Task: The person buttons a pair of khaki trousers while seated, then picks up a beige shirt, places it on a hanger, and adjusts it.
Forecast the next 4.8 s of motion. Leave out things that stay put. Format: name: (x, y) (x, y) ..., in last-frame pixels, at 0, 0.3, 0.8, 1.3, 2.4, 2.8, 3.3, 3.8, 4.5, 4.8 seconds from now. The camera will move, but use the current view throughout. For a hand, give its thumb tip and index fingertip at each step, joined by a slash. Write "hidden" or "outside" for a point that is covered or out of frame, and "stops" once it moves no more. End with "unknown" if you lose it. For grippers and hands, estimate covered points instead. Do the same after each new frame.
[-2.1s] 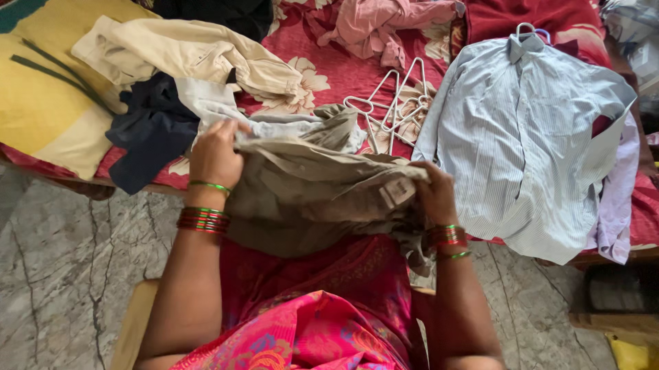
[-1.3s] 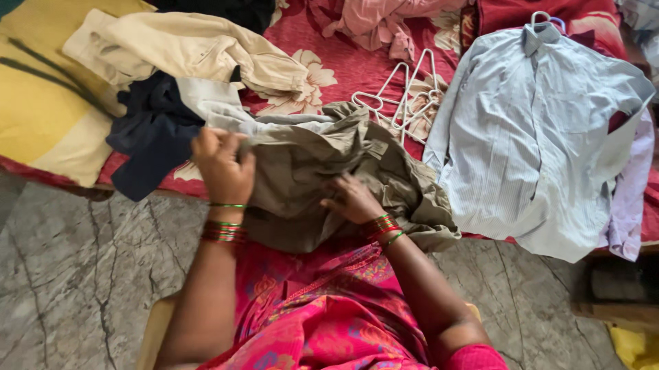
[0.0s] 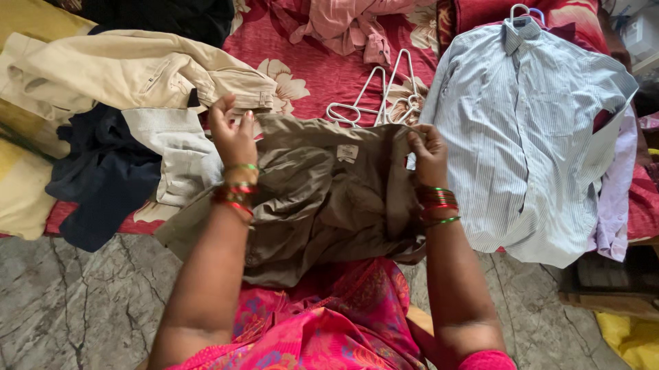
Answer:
olive-khaki button-up garment: (314, 195) (294, 190) (291, 185) (282, 186) (291, 192) stops
left hand: (248, 112)/(232, 97) (359, 182)/(353, 163) (361, 166)/(361, 163) (368, 167)/(361, 135) (251, 160)/(247, 160) (308, 204)/(301, 200) (293, 211)/(282, 209) (313, 205)/(308, 201) (310, 209)/(305, 207) (297, 210)/(300, 202)
right hand: (412, 134)/(411, 132) (376, 159)/(374, 155) (377, 214)/(374, 204) (379, 184)/(386, 197) (348, 203)/(358, 207) (343, 203)/(350, 204) (363, 198)/(365, 190) (333, 205)/(335, 207) (323, 208)/(325, 208) (322, 208)/(329, 212)

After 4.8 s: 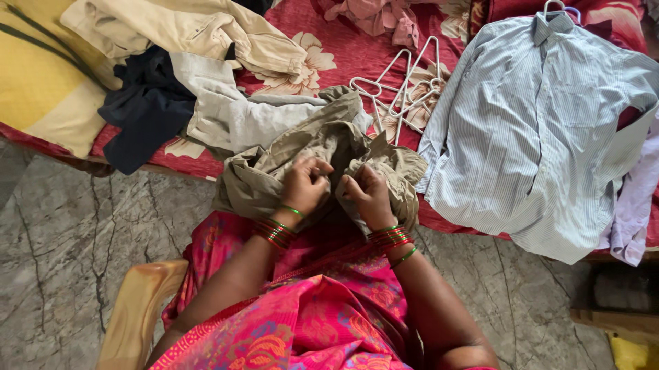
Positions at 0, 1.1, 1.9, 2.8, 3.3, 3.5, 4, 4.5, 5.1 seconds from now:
left hand: (322, 178)/(325, 170) (335, 183)/(333, 177) (335, 176)/(334, 174) (356, 164)/(355, 161) (349, 166)/(352, 158) (347, 166)/(346, 161) stops
right hand: (345, 178)/(351, 182) (343, 182)/(346, 177) (345, 179)/(342, 178) (358, 170)/(362, 166) (354, 176)/(358, 168) (349, 180)/(354, 165) (357, 174)/(357, 171) (357, 178)/(355, 171) (355, 178)/(367, 164)

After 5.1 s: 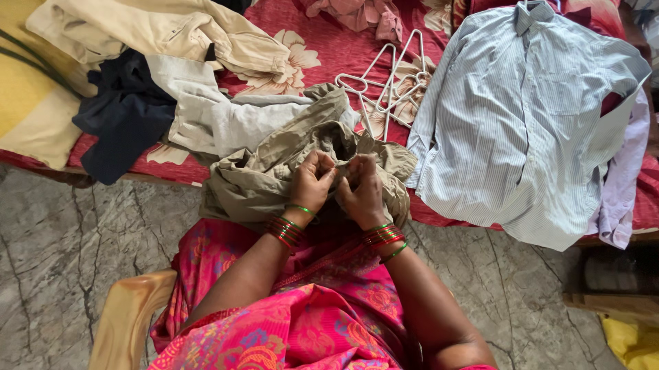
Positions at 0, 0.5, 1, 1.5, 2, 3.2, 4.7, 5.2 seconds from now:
olive-khaki button-up garment: (311, 159) (307, 160) (307, 160) (308, 160) (307, 159) (299, 155) (308, 169) (315, 175)
left hand: (336, 170)/(331, 166) (336, 167)/(327, 166) (333, 169)/(325, 160) (337, 174)/(328, 164) (342, 172)/(333, 161) (321, 174)/(300, 183) (355, 236)/(344, 234) (303, 163)/(300, 148)
right hand: (343, 179)/(354, 165) (347, 176)/(348, 169) (342, 176)/(343, 168) (345, 180)/(351, 161) (353, 171)/(350, 169) (335, 200)/(332, 185) (351, 169)/(353, 168) (337, 198)/(344, 181)

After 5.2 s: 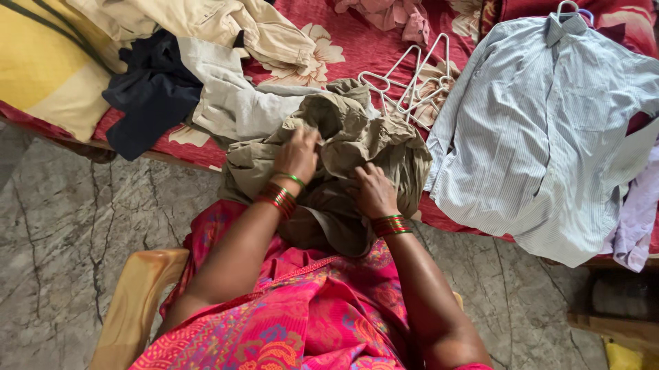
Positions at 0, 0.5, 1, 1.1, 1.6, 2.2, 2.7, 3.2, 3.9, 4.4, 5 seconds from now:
olive-khaki button-up garment: (329, 166) (334, 166) (340, 154) (340, 151) (341, 151) (336, 148) (331, 153) (331, 151) (330, 153) stops
left hand: (318, 154)/(317, 138) (343, 121)/(339, 117) (357, 80)/(349, 73) (338, 85)/(327, 66) (335, 153)/(338, 136) (351, 168)/(349, 158) (352, 168)/(347, 163) (350, 156)/(345, 151) (352, 139)/(353, 157) (327, 122)/(332, 121) (324, 136)/(333, 132)
right hand: (349, 191)/(357, 175) (354, 172)/(357, 163) (405, 160)/(406, 150) (402, 162)/(409, 143) (392, 168)/(399, 143) (369, 168)/(387, 151) (371, 159)/(371, 156) (373, 160)/(368, 156) (371, 171)/(369, 166) (366, 176)/(366, 168) (355, 201)/(368, 175)

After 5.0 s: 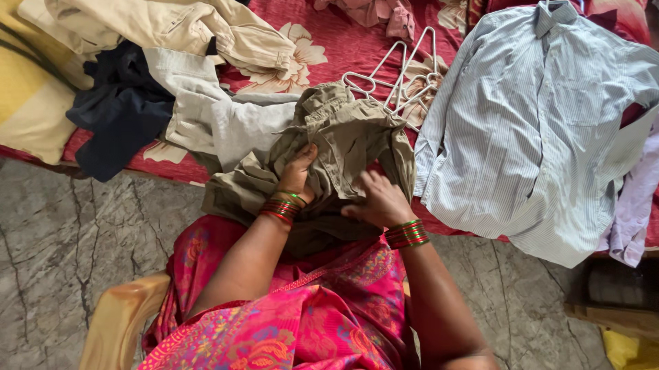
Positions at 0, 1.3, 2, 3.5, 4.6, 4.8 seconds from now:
left hand: (313, 146)/(322, 140) (348, 172)/(350, 168) (349, 171)/(350, 170) (342, 187)/(338, 180) (345, 185)/(339, 174) (345, 182)/(338, 175)
right hand: (346, 213)/(359, 185) (359, 170)/(353, 169) (364, 173)/(357, 171) (362, 172)/(359, 175) (344, 180)/(347, 175) (344, 181)/(348, 175)

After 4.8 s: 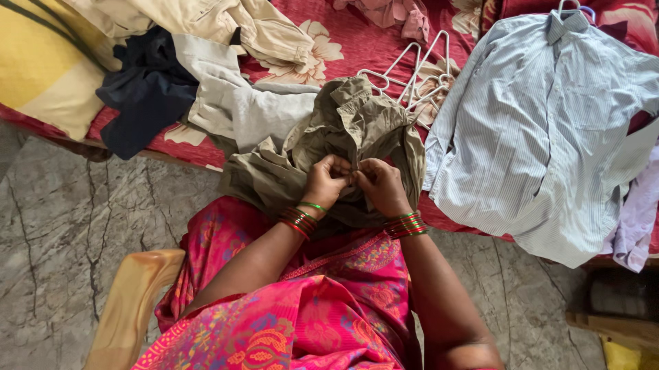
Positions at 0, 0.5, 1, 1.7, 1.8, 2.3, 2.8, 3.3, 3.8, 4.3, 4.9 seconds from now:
left hand: (355, 176)/(349, 168) (353, 178)/(348, 176) (348, 173)/(348, 169) (347, 165)/(349, 166) (344, 164)/(346, 166) (343, 165)/(339, 164) (343, 167)/(340, 164) (346, 170)/(344, 178) (345, 170)/(347, 174) (346, 168)/(349, 171) (346, 165)/(349, 169)

